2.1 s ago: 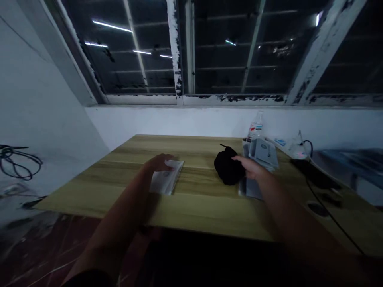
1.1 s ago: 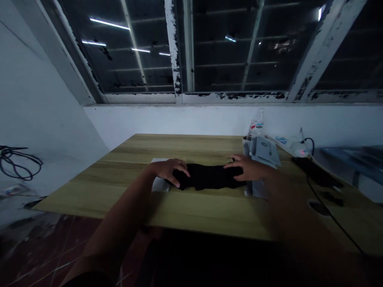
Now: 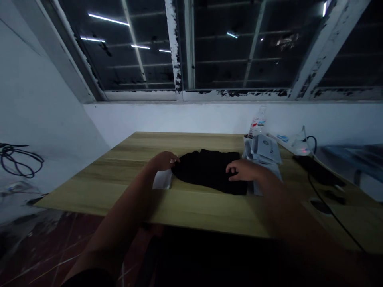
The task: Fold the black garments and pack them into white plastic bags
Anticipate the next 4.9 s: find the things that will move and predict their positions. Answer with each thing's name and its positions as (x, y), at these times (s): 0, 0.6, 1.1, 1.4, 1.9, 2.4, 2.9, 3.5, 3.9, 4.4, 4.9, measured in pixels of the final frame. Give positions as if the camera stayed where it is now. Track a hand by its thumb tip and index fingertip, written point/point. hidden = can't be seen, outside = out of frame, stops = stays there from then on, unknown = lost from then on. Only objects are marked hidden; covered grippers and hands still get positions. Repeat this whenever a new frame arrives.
black garment: hidden hidden hidden hidden (224, 168) (223, 167) (228, 154) (226, 161) (252, 141) (237, 151) (215, 185)
white plastic bag: (267, 148) (266, 145) (263, 148) (273, 133) (218, 171) (216, 169) (222, 156) (214, 166) (216, 152) (150, 174) (149, 175)
left hand: (175, 165)/(180, 163) (184, 167)/(186, 160) (169, 160)/(171, 156) (168, 158)/(170, 152) (231, 151)/(228, 149) (228, 147)/(226, 148) (198, 145)/(193, 147) (206, 154)/(205, 153) (202, 153)/(203, 157) (129, 179)/(139, 169) (146, 178)/(152, 171)
right hand: (229, 178)/(226, 173) (251, 155)/(251, 153) (264, 142)/(261, 142) (283, 131)/(280, 130) (237, 144)/(239, 146) (232, 145)/(233, 147) (244, 138)/(247, 140) (222, 169)/(216, 157) (252, 142)/(249, 137) (231, 144)/(232, 141) (212, 169)/(217, 175)

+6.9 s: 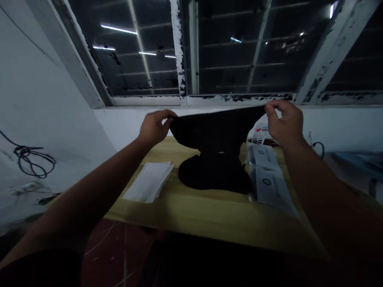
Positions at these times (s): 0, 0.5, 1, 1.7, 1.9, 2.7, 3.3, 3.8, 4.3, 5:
black garment: (215, 134) (219, 171) (211, 163) stops
black garment: hidden hidden hidden (225, 168) (220, 172) (234, 138) (217, 155) (220, 159) (267, 115) (224, 167)
white plastic bag: (263, 156) (263, 156) (259, 154) (225, 166) (221, 170) (234, 138) (219, 155) (221, 161) (211, 144) (152, 181)
left hand: (172, 121)/(175, 119) (192, 174)/(193, 174) (200, 174)/(204, 169) (227, 121)/(219, 124) (237, 140)/(223, 139) (210, 133)/(202, 135) (219, 125)/(212, 129) (226, 129)/(220, 132) (185, 143)/(184, 144) (132, 198)/(135, 190)
right hand: (265, 109)/(260, 110) (250, 160)/(249, 161) (254, 159)/(253, 161) (234, 132)/(236, 135) (222, 142)/(227, 143) unknown

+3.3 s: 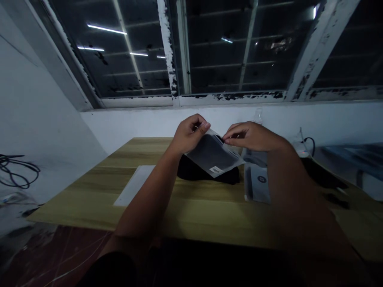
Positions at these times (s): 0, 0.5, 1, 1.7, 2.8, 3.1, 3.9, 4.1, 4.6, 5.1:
black garment: (211, 154) (214, 158) (259, 111) (219, 166) (223, 192) (223, 192) (214, 213) (213, 214) (207, 127) (205, 164)
white plastic bag: (212, 155) (215, 161) (203, 143) (145, 187) stops
left hand: (211, 123)/(204, 128) (218, 127)/(213, 130) (176, 143)/(176, 144) (124, 204)/(127, 195) (191, 225)/(195, 216) (187, 209)/(192, 199) (165, 192)/(166, 192) (164, 194)/(163, 197) (163, 116)/(162, 116) (180, 164)/(180, 166)
right hand: (225, 141)/(222, 140) (220, 161)/(217, 152) (264, 113)/(264, 107) (224, 152)/(220, 154) (274, 204)/(272, 202) (265, 211)/(265, 202) (255, 192)/(258, 191) (256, 199)/(260, 198) (253, 106)/(251, 105) (241, 159)/(245, 164)

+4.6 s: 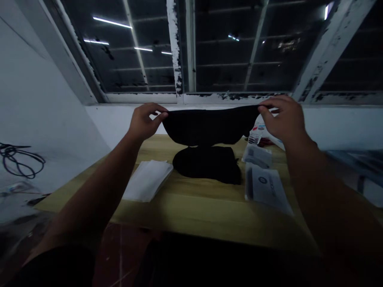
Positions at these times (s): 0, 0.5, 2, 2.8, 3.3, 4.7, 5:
black garment: (211, 126) (208, 162) (199, 159) stops
black garment: hidden hidden hidden (217, 160) (220, 159) (248, 147) (225, 165)
white plastic bag: (266, 187) (266, 187) (217, 165) (218, 159) (221, 158) (167, 145) (151, 180)
left hand: (168, 114)/(166, 113) (182, 162)/(182, 163) (209, 162)/(213, 159) (202, 153)/(202, 153) (197, 149)/(196, 149) (153, 160)/(165, 149) (142, 205)/(149, 183)
right hand: (258, 108)/(256, 107) (242, 159)/(246, 164) (225, 167)/(222, 168) (237, 159)/(234, 159) (245, 153)/(245, 155) (253, 143)/(250, 138) (227, 164)/(228, 161)

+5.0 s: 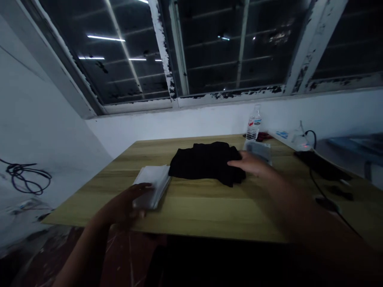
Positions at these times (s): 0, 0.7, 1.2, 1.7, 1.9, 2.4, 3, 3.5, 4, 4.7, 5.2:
black garment: (224, 163) (226, 182) (223, 184) (213, 181) (213, 183) (212, 199) (210, 195) (201, 132) (205, 162) (192, 161) (192, 161)
black garment: hidden hidden hidden hidden hidden hidden hidden hidden hidden (239, 141) (223, 156)
white plastic bag: (259, 150) (259, 150) (259, 150) (259, 150) (259, 150) (259, 150) (259, 150) (259, 150) (254, 150) (236, 140) (220, 156)
left hand: (146, 210)/(152, 188) (212, 234)/(222, 213) (195, 226)/(199, 223) (182, 191)/(185, 194) (179, 189)/(184, 187) (173, 181)/(171, 185) (158, 182)/(160, 181) (164, 142)/(165, 141) (174, 159)/(175, 158) (223, 118)/(220, 122) (223, 132)/(216, 134)
right hand: (226, 162)/(227, 159) (227, 167)/(226, 164) (250, 185)/(254, 187) (248, 193)/(245, 198) (254, 183)/(253, 186) (247, 187)/(244, 190) (259, 168)/(253, 169) (235, 129)/(232, 130) (246, 159)/(245, 157) (244, 110)/(243, 112) (220, 128)/(220, 130)

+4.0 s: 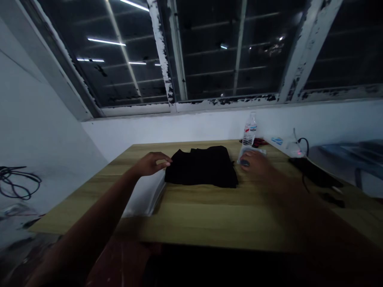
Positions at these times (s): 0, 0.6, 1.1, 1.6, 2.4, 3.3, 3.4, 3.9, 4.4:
black garment: (202, 167) (188, 166) (188, 166) (188, 166) (188, 166) (188, 166) (188, 166) hidden hidden
black garment: hidden (235, 147) (219, 162) (238, 137) (211, 154) (228, 164) (223, 167) (214, 181) (210, 177)
white plastic bag: (250, 155) (233, 146) (218, 162) (237, 138) (206, 159) (143, 188) (146, 190) (132, 203) (132, 203)
left hand: (170, 163)/(171, 163) (219, 126)/(216, 129) (219, 138)/(213, 140) (206, 141)/(203, 143) (208, 129)/(211, 127) (139, 202)/(148, 190) (144, 217)/(154, 196) (177, 206)/(181, 199) (167, 171)/(168, 171)
right hand: (242, 164)/(241, 162) (239, 117)/(239, 119) (216, 135)/(217, 137) (259, 110)/(259, 107) (211, 159)/(211, 153) (230, 154)/(231, 152) (226, 156)/(226, 156) (235, 169)/(242, 171) unknown

